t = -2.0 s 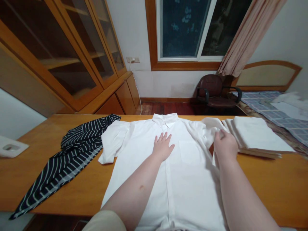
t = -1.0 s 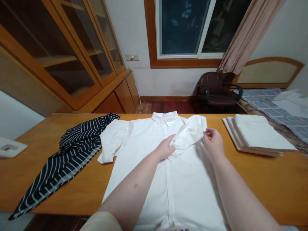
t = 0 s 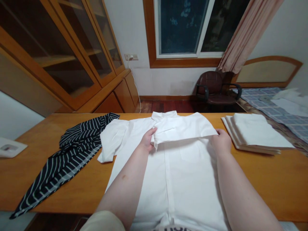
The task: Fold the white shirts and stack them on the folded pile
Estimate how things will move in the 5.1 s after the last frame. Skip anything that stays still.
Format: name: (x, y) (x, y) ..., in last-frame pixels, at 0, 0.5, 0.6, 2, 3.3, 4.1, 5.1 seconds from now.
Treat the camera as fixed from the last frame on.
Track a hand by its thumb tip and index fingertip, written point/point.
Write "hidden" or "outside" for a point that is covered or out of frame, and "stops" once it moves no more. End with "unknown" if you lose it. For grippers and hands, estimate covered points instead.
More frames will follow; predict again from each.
left hand: (157, 129)/(161, 127) (155, 137)/(155, 137) (155, 136)/(155, 136) (163, 139)/(160, 128) unknown
right hand: (214, 135)/(213, 132) (210, 136)/(214, 138) (212, 135)/(214, 137) (196, 137)/(196, 134) unknown

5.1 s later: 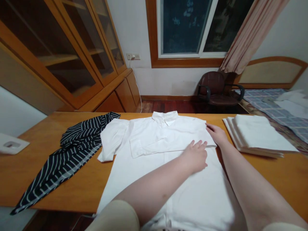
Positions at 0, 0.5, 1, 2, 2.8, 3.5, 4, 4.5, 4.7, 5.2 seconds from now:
left hand: (206, 165)/(206, 153) (210, 160)/(205, 148) (204, 155)/(201, 152) (200, 151)/(198, 146) (197, 156)/(195, 143) (136, 135)/(134, 135) (130, 134)/(128, 132) stops
right hand: (207, 129)/(206, 125) (208, 124)/(204, 124) (208, 121)/(203, 121) (209, 121)/(207, 120) (202, 133)/(207, 138) (206, 132)/(208, 137) (204, 133)/(207, 137) (209, 142)/(214, 145) (206, 136)/(211, 142) (207, 132)/(210, 139)

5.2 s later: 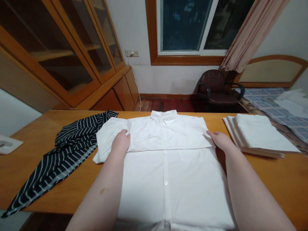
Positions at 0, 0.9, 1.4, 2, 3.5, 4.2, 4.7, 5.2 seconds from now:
left hand: (128, 134)/(127, 131) (150, 140)/(149, 131) stops
right hand: (207, 132)/(210, 139) (207, 130)/(210, 129) (202, 129)/(203, 124) (203, 121)/(203, 122) (205, 116)/(208, 114) (186, 127)/(194, 121) (192, 129)/(199, 123) (217, 124)/(213, 123)

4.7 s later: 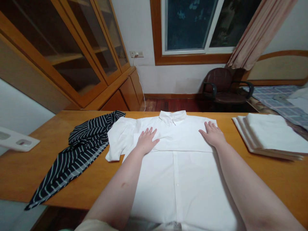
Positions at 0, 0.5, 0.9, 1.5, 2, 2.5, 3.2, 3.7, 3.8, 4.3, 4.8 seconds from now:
left hand: (158, 139)/(156, 130) (158, 139)/(156, 130) (226, 168)/(218, 152) (233, 167)/(227, 152) (234, 169)/(228, 153) unknown
right hand: (200, 129)/(206, 123) (226, 124)/(222, 123) (221, 125)/(218, 125) (213, 121)/(212, 122) (212, 120)/(214, 122) (211, 119)/(212, 121) (211, 119)/(213, 121) (214, 120)/(215, 121) (215, 120)/(215, 119) (214, 125)/(214, 120) (209, 128)/(205, 122)

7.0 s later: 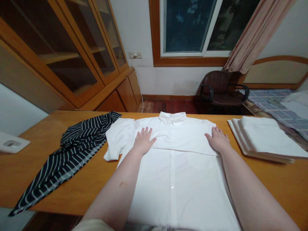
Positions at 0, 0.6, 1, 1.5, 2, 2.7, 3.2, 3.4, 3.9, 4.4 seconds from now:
left hand: (156, 138)/(151, 129) (155, 138)/(151, 129) (154, 137)/(150, 129) (121, 133)/(119, 132) (118, 131)/(115, 128) (153, 139)/(154, 136) (137, 136)/(134, 138) (148, 138)/(148, 143) (153, 137)/(153, 132) (147, 133)/(147, 131)
right hand: (206, 133)/(213, 127) (192, 139)/(192, 130) (204, 134)/(210, 127) unknown

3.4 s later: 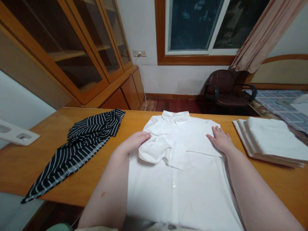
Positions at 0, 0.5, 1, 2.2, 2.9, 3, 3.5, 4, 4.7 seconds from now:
left hand: (151, 136)/(151, 141) (156, 135)/(156, 130) (150, 131)/(150, 129) (154, 132)/(155, 128) (146, 131)/(145, 124) (150, 131)/(150, 124) (151, 128)/(149, 123) (149, 123)/(147, 117) (132, 155)/(132, 151)

